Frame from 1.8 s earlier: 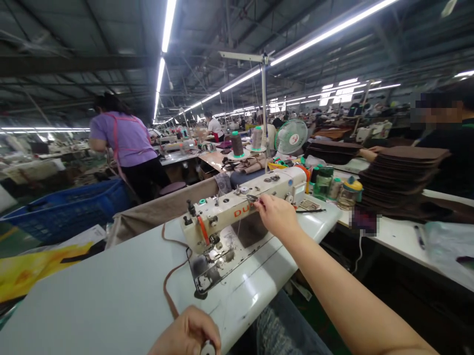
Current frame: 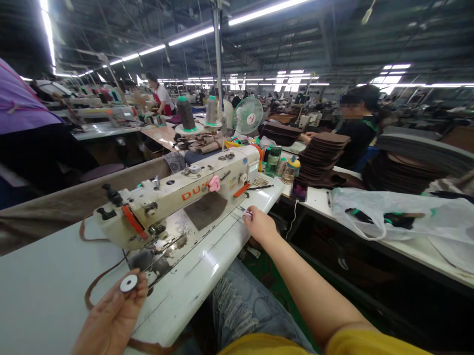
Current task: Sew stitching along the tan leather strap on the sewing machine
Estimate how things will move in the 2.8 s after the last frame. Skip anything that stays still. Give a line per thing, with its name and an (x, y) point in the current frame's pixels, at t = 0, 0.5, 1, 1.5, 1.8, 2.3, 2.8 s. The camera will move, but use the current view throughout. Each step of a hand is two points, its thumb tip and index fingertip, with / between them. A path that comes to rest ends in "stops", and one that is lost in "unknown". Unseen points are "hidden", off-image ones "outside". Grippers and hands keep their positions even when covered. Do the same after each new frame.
pink-handled metal thread snips: (245, 212) (216, 250) (199, 263) (193, 262) (200, 253) (211, 261) (222, 268)
round silver bobbin: (129, 283) (131, 278) (129, 279) (135, 292) (131, 293) (119, 295) (118, 296)
left hand: (127, 285)/(131, 273) (126, 285)/(135, 270) (123, 286)/(135, 268) (128, 299)/(140, 279) (123, 299)/(136, 280) (110, 302)/(128, 280) (109, 304)/(126, 281)
right hand: (243, 216)/(243, 216) (212, 253)/(219, 255) (201, 265)/(208, 263) (193, 262)/(202, 264) (201, 254)/(209, 256) (186, 289)/(178, 284) (219, 266)/(215, 246)

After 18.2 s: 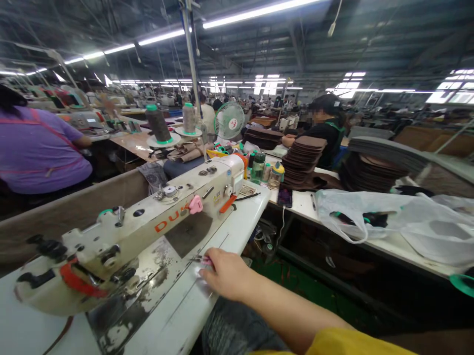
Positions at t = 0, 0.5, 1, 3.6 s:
pink-handled metal thread snips: (204, 261) (140, 311) (134, 307) outside
right hand: (203, 268)/(205, 261) (141, 325)/(151, 316) (135, 310)/(148, 299) outside

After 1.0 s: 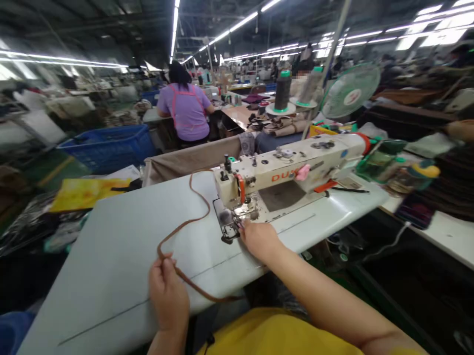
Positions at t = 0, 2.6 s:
pink-handled metal thread snips: (241, 226) (216, 283)
right hand: (242, 227)/(247, 227) (215, 300)/(211, 282)

